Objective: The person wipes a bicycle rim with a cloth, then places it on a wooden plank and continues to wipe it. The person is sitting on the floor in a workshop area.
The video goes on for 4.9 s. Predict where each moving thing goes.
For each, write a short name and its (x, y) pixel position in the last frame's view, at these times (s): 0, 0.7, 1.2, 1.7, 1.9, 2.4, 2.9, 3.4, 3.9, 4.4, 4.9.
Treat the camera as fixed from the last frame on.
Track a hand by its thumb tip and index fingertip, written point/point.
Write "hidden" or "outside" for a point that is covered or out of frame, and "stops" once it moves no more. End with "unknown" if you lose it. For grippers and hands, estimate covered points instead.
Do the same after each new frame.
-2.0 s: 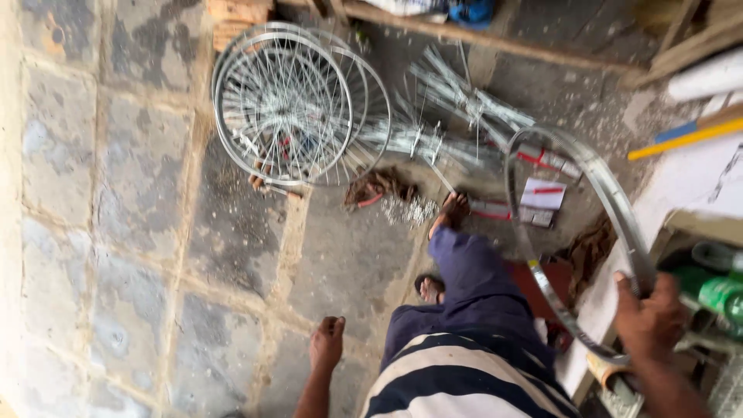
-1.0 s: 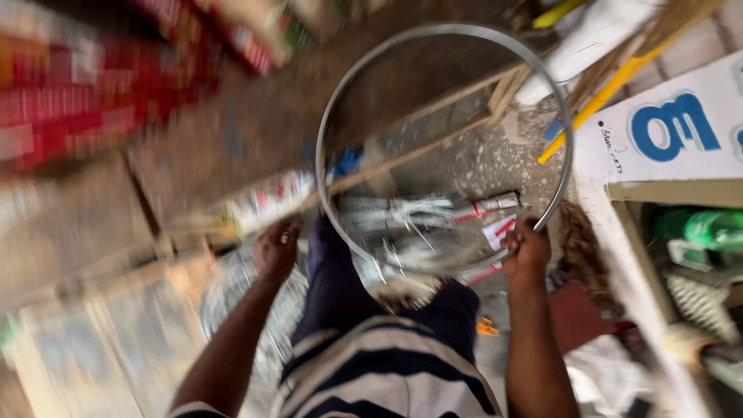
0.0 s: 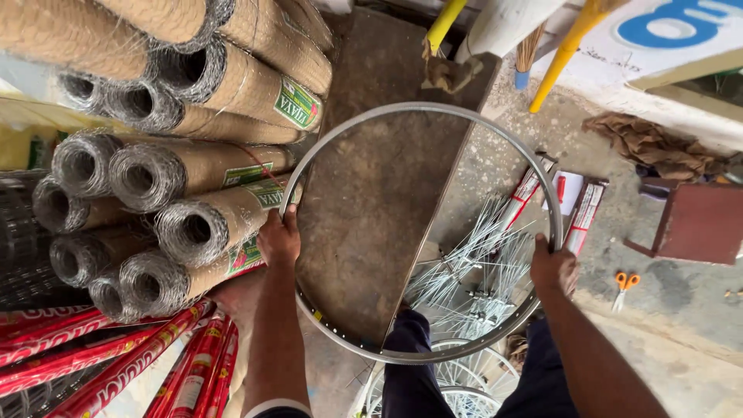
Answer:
silver bicycle rim: (420, 232) (414, 235) (421, 235) (417, 239) (418, 240) (428, 237) (445, 338) (399, 356) (369, 336) (377, 384) (376, 374)
left hand: (292, 208)/(283, 219) (293, 215)/(284, 226) (295, 210)/(286, 224) (293, 215)/(287, 227) (293, 218)/(286, 230) (307, 210)/(288, 205) outside outside outside outside outside
right hand: (538, 237)/(547, 252) (530, 236)/(537, 249) (538, 233)/(551, 243) (528, 218)/(539, 244) (523, 218)/(539, 245) (539, 221)/(554, 243) (661, 300)/(600, 280) outside/(438, 412) (453, 417)/(446, 388) outside outside

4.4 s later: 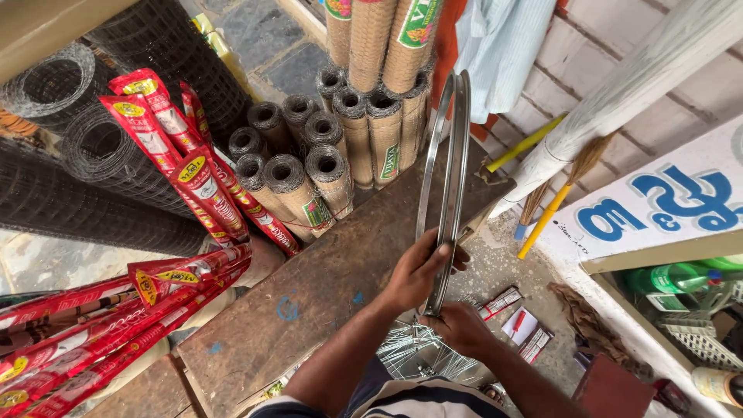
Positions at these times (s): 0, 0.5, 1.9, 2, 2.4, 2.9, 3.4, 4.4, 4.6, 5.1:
silver bicycle rim: (443, 195) (441, 197) (425, 254) (421, 254) (419, 258) (420, 257) (424, 255) (427, 229) (430, 226) (423, 213)
left hand: (447, 246)/(457, 242) (445, 280)/(452, 270) (363, 188)/(354, 194) (361, 191)/(350, 199) (357, 199)/(345, 207) (358, 196)/(347, 203) (367, 195)/(353, 190) (450, 277)/(449, 289) (455, 261)/(454, 266) (445, 268)/(440, 264)
right hand: (420, 320)/(425, 320) (447, 304)/(440, 296) (494, 307)/(498, 318) (495, 302)/(495, 321) (493, 304)/(491, 321) (492, 295)/(492, 315) (497, 300)/(495, 317) (421, 349)/(410, 316) (397, 357)/(395, 339) (398, 339)/(419, 342)

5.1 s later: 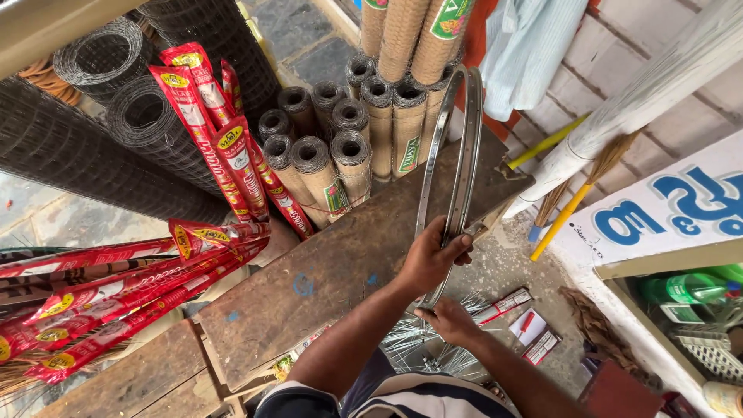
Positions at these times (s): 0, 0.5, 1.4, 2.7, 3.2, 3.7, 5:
silver bicycle rim: (448, 190) (443, 189) (443, 180) (436, 189) (431, 185) (434, 182) (439, 248)
left hand: (468, 238)/(462, 236) (464, 237)/(459, 232) (460, 237)/(455, 233) (456, 237)/(450, 233) (452, 237)/(448, 230) (443, 246)/(438, 241) (388, 187)/(378, 178)
right hand: (413, 312)/(433, 318) (412, 312)/(419, 307) (431, 297)/(438, 288) (412, 312)/(419, 309) (416, 306)/(432, 305) (424, 302)/(433, 288) (510, 315)/(494, 318)

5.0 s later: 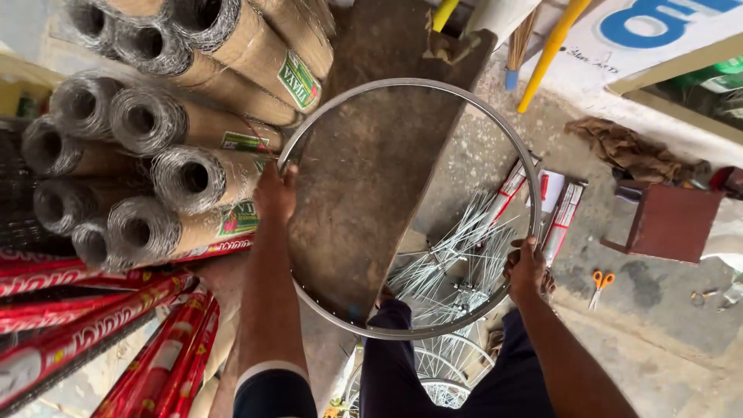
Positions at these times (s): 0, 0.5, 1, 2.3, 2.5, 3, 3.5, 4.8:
silver bicycle rim: (409, 209) (399, 213) (397, 215) (397, 222) (396, 217) (416, 218) (442, 226) (357, 312)
left hand: (295, 171)/(275, 164) (282, 178)/(270, 187) (280, 181)/(270, 189) (281, 195)/(270, 210) (280, 194)/(270, 209) (323, 217)/(302, 204) outside/(508, 400) (466, 398)/(445, 348)
right hand: (534, 239)/(516, 247) (513, 227)/(515, 241) (508, 226)/(514, 243) (506, 236)/(510, 251) (504, 234)/(515, 249) (537, 223)/(532, 236) (564, 228)/(536, 209) (437, 366)/(443, 341)

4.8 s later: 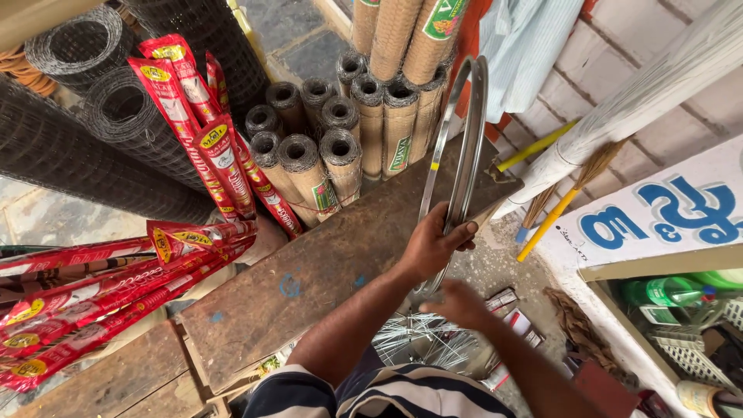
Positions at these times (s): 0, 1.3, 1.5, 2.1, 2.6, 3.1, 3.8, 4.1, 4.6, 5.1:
silver bicycle rim: (453, 176) (442, 186) (440, 180) (441, 178) (457, 169) (439, 186) (457, 207) (472, 240) (423, 253) (415, 244)
left hand: (472, 223)/(465, 221) (460, 231)/(454, 228) (458, 231)/(452, 228) (456, 229)/(451, 224) (458, 226)/(451, 217) (417, 290)/(406, 279) (337, 266)/(313, 247) (365, 255)/(358, 242) (371, 188)/(362, 180) (362, 182)/(352, 181)
right hand: (422, 297)/(428, 296) (417, 302)/(423, 304) (428, 293)/(433, 290) (420, 294)/(428, 287) (424, 279)/(428, 286) (451, 256)/(454, 240) (487, 190)/(497, 174) (565, 257)/(565, 265) (498, 315)/(484, 318) (479, 298)/(479, 316)

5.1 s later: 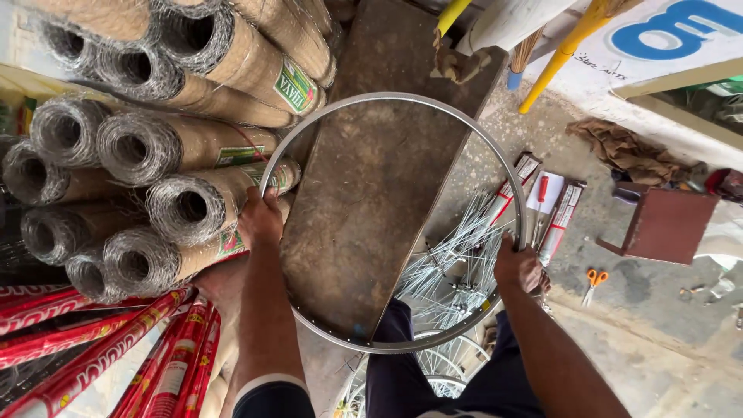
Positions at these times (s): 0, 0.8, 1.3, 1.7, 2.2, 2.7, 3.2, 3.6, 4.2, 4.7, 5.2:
silver bicycle rim: (392, 223) (393, 222) (392, 228) (395, 222) (428, 234) (409, 295) (390, 397) (399, 364) (370, 366) (364, 358) (349, 356)
left hand: (272, 190)/(258, 196) (270, 192)/(258, 197) (268, 211)/(257, 216) (270, 210)/(257, 214) (362, 266)/(352, 257) outside outside outside outside outside outside
right hand: (506, 235)/(514, 253) (500, 238)/(510, 250) (503, 246)/(506, 262) (503, 242)/(506, 256) (557, 241)/(558, 249) (475, 327)/(459, 311) outside outside/(437, 401) (439, 417)/(451, 396) (434, 414)/(452, 389) (437, 408)/(441, 379)

